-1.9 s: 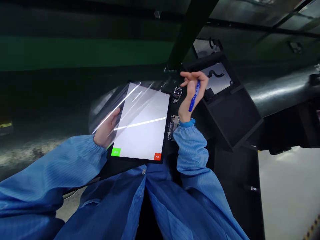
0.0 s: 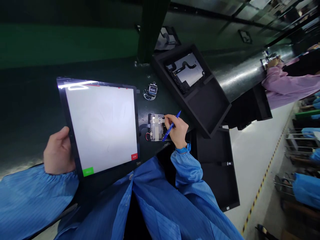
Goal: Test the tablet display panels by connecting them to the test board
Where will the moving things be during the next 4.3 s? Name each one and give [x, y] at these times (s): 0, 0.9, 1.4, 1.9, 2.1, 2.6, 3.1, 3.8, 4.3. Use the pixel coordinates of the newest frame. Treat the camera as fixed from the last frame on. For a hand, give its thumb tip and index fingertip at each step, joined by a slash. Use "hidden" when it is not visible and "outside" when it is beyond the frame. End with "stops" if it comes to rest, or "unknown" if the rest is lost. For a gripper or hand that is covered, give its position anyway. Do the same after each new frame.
tablet display panel with clear film: [102, 127] outside outside hidden hidden hidden hidden hidden hidden
tablet display panel with clear film: [186, 72] [186, 72] [186, 72] [186, 72] [186, 72] [199, 67] [213, 83] [112, 124] [116, 126]
blue pen: [171, 126] [157, 103] [185, 119] [216, 129] [207, 127] [213, 128] [215, 103] [174, 136] [146, 149]
right hand: [166, 119]/[163, 118] [151, 96]/[150, 87] [178, 108]/[178, 105] [216, 123]/[221, 120] [208, 122]/[210, 119] [214, 121]/[215, 118] [211, 91]/[208, 96] [168, 121]/[163, 113] [120, 145]/[133, 152]

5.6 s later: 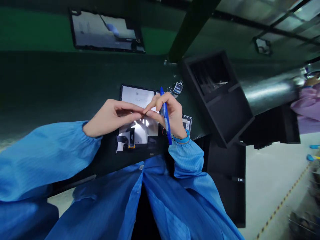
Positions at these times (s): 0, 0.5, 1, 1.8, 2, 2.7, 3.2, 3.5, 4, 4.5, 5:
tablet display panel with clear film: [139, 120] [139, 120] [139, 120] [139, 120] [139, 120] [139, 120] [139, 120] [140, 119] [168, 127] [140, 107] [134, 109]
blue pen: [166, 116] [181, 123] [181, 126] [180, 127] [180, 126] [180, 126] [180, 125] [163, 139] [202, 136] [183, 128] [185, 135]
test circuit board: [182, 125] [176, 126] [174, 131] [178, 131] [178, 131] [181, 131] [182, 131] [190, 133] [190, 133] [190, 133] [177, 131]
left hand: [143, 116]/[145, 114] [162, 127]/[162, 126] [161, 132]/[160, 131] [161, 132]/[160, 132] [161, 132]/[159, 132] [161, 132]/[160, 132] [162, 132]/[162, 130] [114, 129]/[110, 116] [147, 123]/[162, 125] [120, 101]/[134, 106] unknown
right hand: [145, 112]/[156, 111] [181, 115]/[178, 114] [178, 118]/[175, 118] [178, 118]/[175, 117] [178, 118]/[175, 117] [178, 119]/[175, 117] [172, 123]/[178, 115] [151, 149]/[156, 122] [192, 135]/[191, 106] [177, 116]/[179, 97] [181, 123]/[179, 129]

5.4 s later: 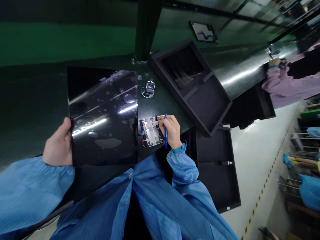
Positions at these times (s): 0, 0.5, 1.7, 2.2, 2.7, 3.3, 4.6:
tablet display panel with clear film: [104, 117] [106, 118] [113, 118] [114, 117] [118, 118] [117, 118] [120, 130]
blue pen: [166, 131] [165, 132] [135, 157] [172, 133] [154, 122] [169, 147] [149, 87]
test circuit board: [154, 131] [155, 131] [149, 120] stops
left hand: [69, 116]/[81, 114] [74, 118]/[74, 117] [78, 120]/[96, 116] [77, 121]/[92, 118] [81, 122]/[98, 120] [78, 121]/[98, 121] [86, 126]/[105, 123]
right hand: [160, 121]/[159, 127] [161, 121]/[159, 128] [116, 158]/[117, 147] [162, 115]/[153, 110] [136, 108]/[140, 112] [150, 136]/[152, 140] [133, 65]/[125, 66]

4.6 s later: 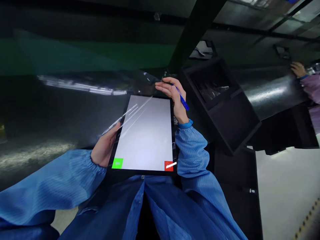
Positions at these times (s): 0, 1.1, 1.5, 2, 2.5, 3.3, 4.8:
tablet display panel with clear film: [146, 133] [144, 135] [143, 133] [139, 125] [140, 123] [126, 126] hidden
blue pen: [182, 101] [178, 101] [182, 103] [201, 109] [156, 143] [184, 132] [186, 111]
test circuit board: [179, 130] [179, 130] [179, 130] [179, 130] [179, 130] [173, 131] [176, 134]
left hand: [121, 125]/[135, 125] [120, 120]/[130, 124] [120, 120]/[127, 122] [118, 119]/[128, 121] [118, 120]/[126, 119] [103, 126]/[110, 122] unknown
right hand: [175, 82]/[165, 81] [168, 86]/[156, 86] [171, 86]/[161, 81] [186, 96]/[189, 88] [146, 135]/[143, 133] [181, 122]/[178, 122] [181, 99]/[180, 94]

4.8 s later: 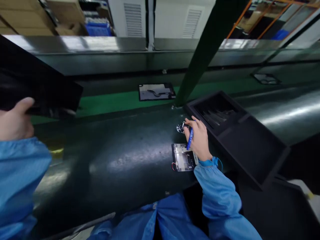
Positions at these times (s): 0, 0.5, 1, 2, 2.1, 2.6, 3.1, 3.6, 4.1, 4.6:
tablet display panel with clear film: [216, 112] [216, 112] [216, 112] hidden hidden hidden hidden [146, 150] stops
blue pen: [190, 138] [226, 166] [238, 175] [304, 235] outside outside [221, 230] [183, 187] [160, 181] [190, 186]
black two-compartment foam tray: [237, 133] [240, 132] [236, 133] [252, 145] [267, 160] outside stops
right hand: [184, 128]/[183, 124] [220, 152]/[220, 149] [236, 163]/[240, 159] [296, 220]/outside outside outside [209, 192]/[201, 187] [156, 166]/[161, 174] [143, 169]/[150, 177] [163, 162]/[171, 172]

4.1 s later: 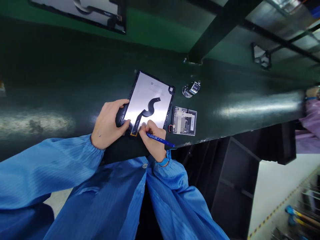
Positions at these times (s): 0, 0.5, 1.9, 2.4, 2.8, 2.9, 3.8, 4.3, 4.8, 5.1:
tablet display panel with clear film: [149, 108] [149, 109] [152, 105] [152, 105] [151, 112] [150, 112] [159, 116] [127, 114] [134, 115] [139, 115]
blue pen: [160, 140] [196, 147] [192, 133] [181, 129] [174, 135] [173, 136] [207, 142] [196, 129] [199, 130] [182, 138]
test circuit board: [184, 121] [184, 121] [185, 123] [185, 123] [191, 123] [191, 123] [191, 123] [183, 123] [186, 123] [193, 123]
left hand: [128, 119]/[129, 102] [138, 106]/[141, 100] [172, 118]/[172, 119] [172, 116]/[171, 117] [139, 114]/[128, 100] [138, 117]/[128, 105] [134, 101]/[138, 99] [113, 100]/[109, 97] unknown
right hand: [142, 126]/[149, 135] [172, 122]/[176, 133] [186, 116]/[182, 118] [178, 115]/[179, 115] [161, 133]/[172, 108] [158, 134]/[171, 108] [191, 124]/[191, 104] [196, 117]/[191, 120] [195, 117]/[192, 119] [167, 131]/[192, 102]

